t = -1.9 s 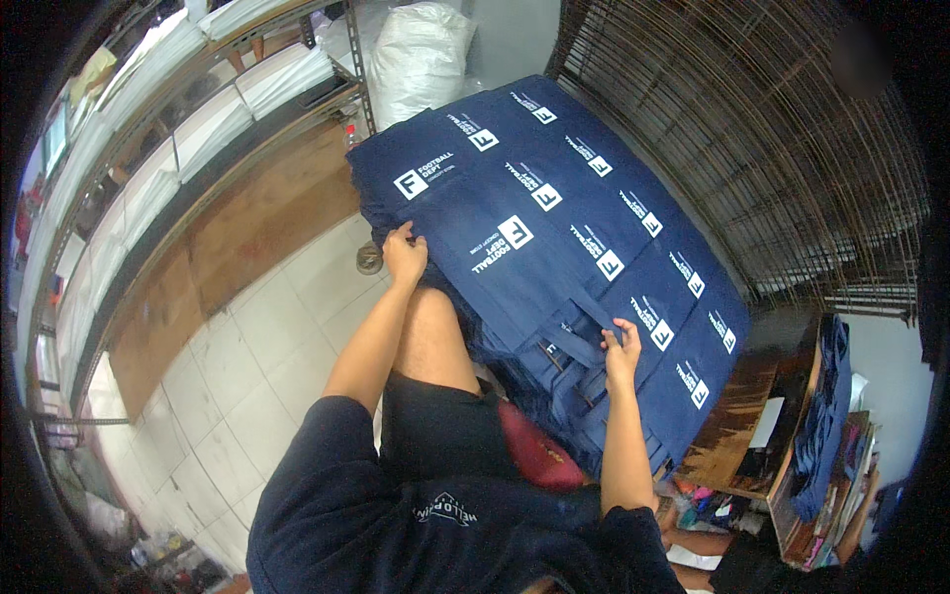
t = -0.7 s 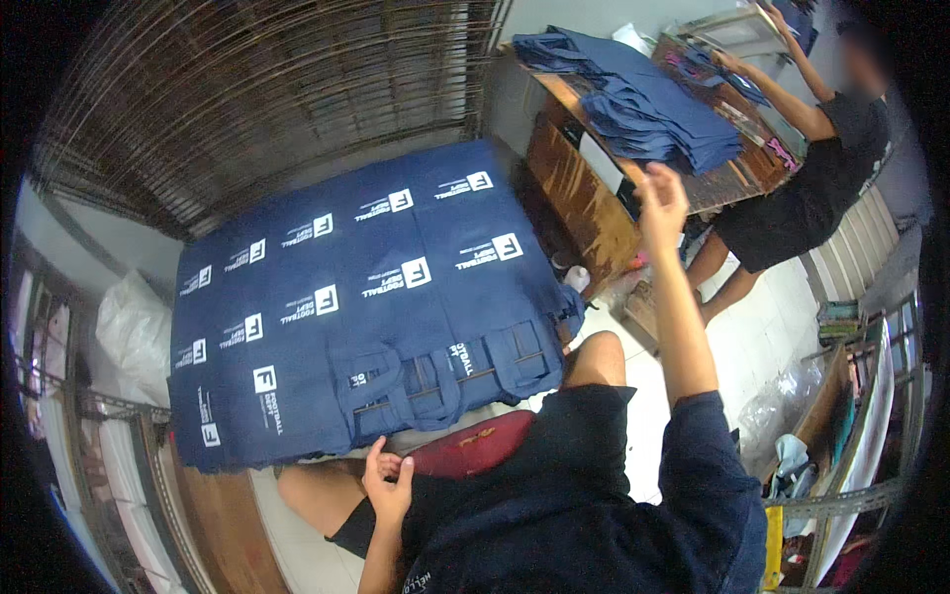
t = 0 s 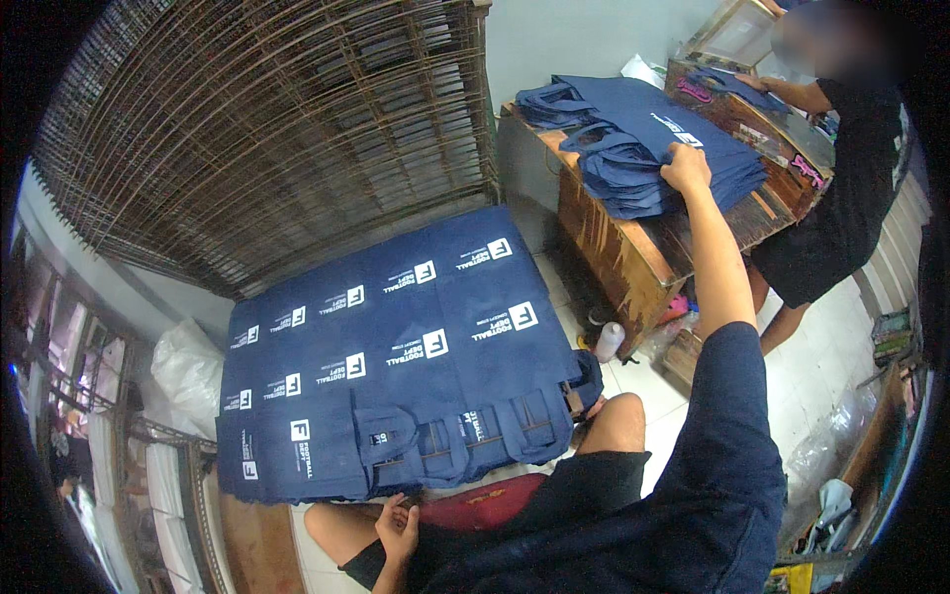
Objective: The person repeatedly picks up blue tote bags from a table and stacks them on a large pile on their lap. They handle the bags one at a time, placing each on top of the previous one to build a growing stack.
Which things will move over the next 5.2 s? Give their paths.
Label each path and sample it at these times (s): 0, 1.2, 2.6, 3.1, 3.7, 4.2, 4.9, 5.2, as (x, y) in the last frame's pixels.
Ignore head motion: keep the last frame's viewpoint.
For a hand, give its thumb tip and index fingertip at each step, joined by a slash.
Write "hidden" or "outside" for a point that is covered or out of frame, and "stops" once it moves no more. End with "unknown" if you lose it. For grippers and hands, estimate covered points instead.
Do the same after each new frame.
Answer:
navy tote bag with white logo: (668, 134) (653, 162) (400, 433) (398, 426) (400, 425) (392, 430) stops
left hand: (415, 507)/(403, 495) (503, 377)/(580, 377) (369, 477)/(339, 487) (369, 479)/(338, 487) (364, 482)/(333, 490) (424, 504)/(385, 489) (449, 503)/(429, 487) (476, 488)/(462, 469)
right hand: (670, 169)/(671, 150) (750, 77)/(739, 53) (516, 370)/(504, 361) (512, 370)/(501, 360) (513, 371)/(504, 357) (555, 337)/(556, 318) (740, 201)/(734, 208) (668, 199)/(690, 189)

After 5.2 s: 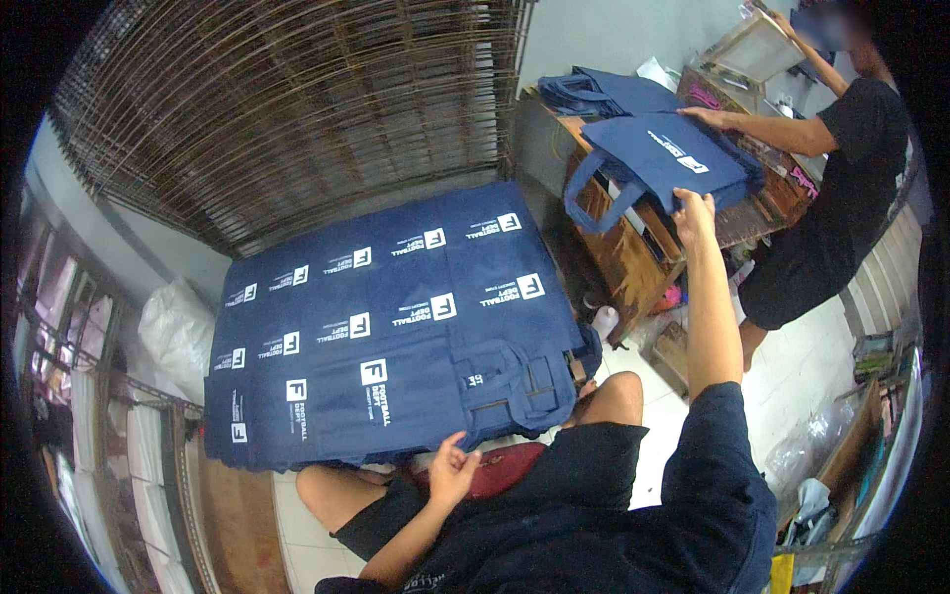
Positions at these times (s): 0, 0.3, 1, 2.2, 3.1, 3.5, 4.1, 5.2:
navy tote bag with white logo: (668, 157) (640, 189) (501, 350) (478, 375) stops
wire grid drying shelf: hidden hidden hidden hidden hidden (302, 134) (310, 112) (302, 247)
left hand: (478, 454)/(464, 435) (488, 422)/(477, 404) (440, 441)/(436, 409) (434, 437)/(410, 426) (426, 443)/(394, 432) (483, 484)/(470, 467) (484, 474)/(473, 458) (484, 470)/(471, 454)
right hand: (678, 190)/(697, 183) (680, 169)/(650, 117) (634, 278)/(583, 254) (534, 299)/(529, 286) (537, 291)/(537, 280) (475, 71)/(481, 36) (444, 13)/outside (504, 179)/(515, 177)

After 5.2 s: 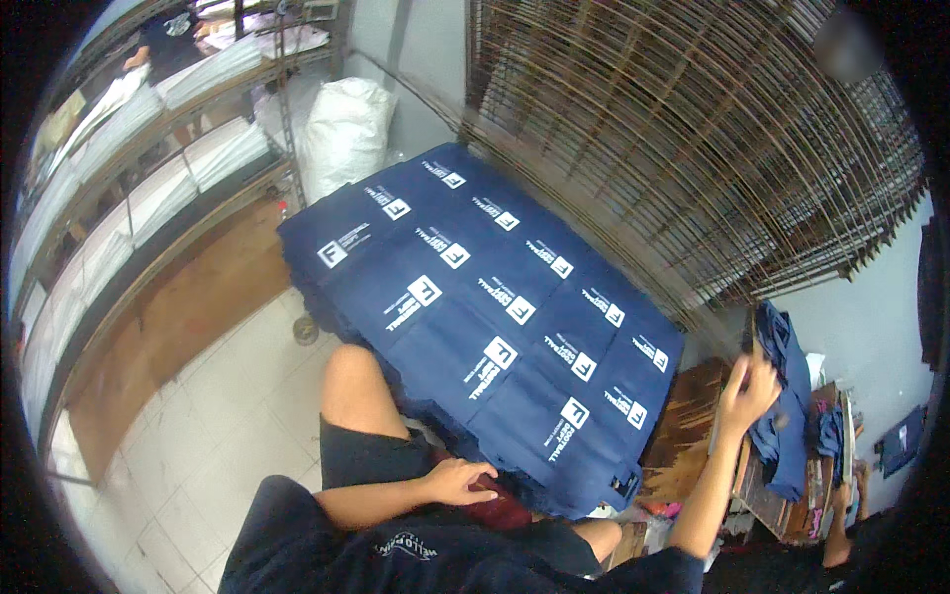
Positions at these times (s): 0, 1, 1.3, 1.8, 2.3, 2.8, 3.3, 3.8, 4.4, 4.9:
wire grid drying shelf: (572, 223) (512, 315) stops
navy tote bag with white logo: hidden hidden hidden hidden hidden (802, 433) (777, 430) (796, 384) (538, 236) (476, 117)
left hand: (495, 497)/(494, 475) (492, 499)/(491, 479) (492, 504)/(489, 486) (483, 530)/(478, 513) (473, 522)/(468, 507) (468, 516)/(462, 502) (470, 520)/(461, 504) (605, 502)/(607, 493) (576, 242)/(593, 242) (462, 74)/(464, 73)
right hand: (743, 361)/(745, 364) (562, 492)/(573, 484) (598, 508)/(612, 502) (611, 528)/(624, 527) (713, 514)/(726, 516) (794, 458)/(798, 462) (740, 380)/(753, 374) (804, 392)/(811, 379) (629, 321)/(616, 277) (676, 394)/(690, 375)

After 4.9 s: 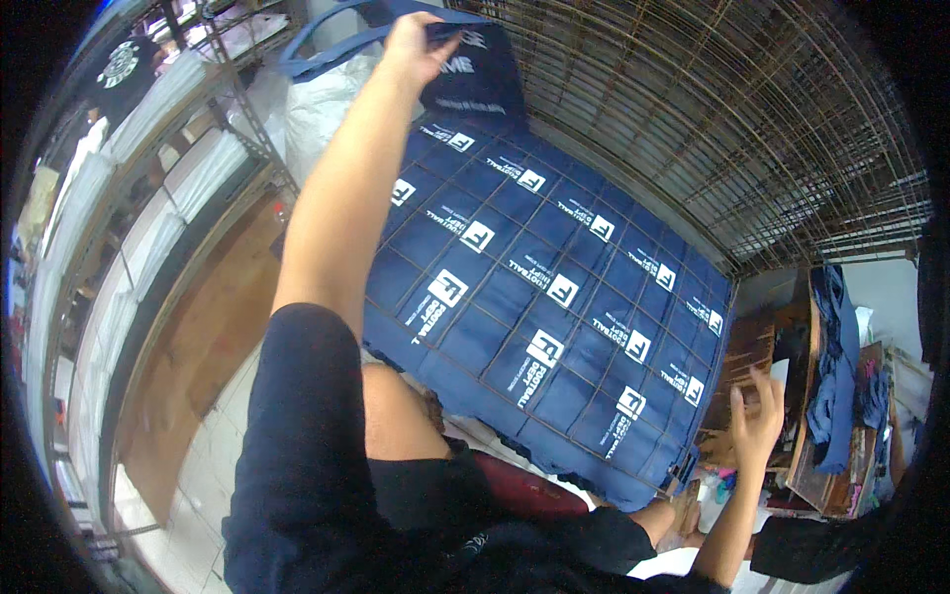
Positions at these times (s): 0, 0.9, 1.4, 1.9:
navy tote bag with white logo: (468, 71) (435, 132) (439, 134) (470, 138)
left hand: (436, 21)/(440, 20) (427, 168)/(419, 169) (437, 162)/(406, 175) (579, 512)/(597, 479)
right hand: (738, 396)/(754, 375) (684, 519)/(688, 515) (678, 503)/(681, 504) (692, 508)/(699, 502)

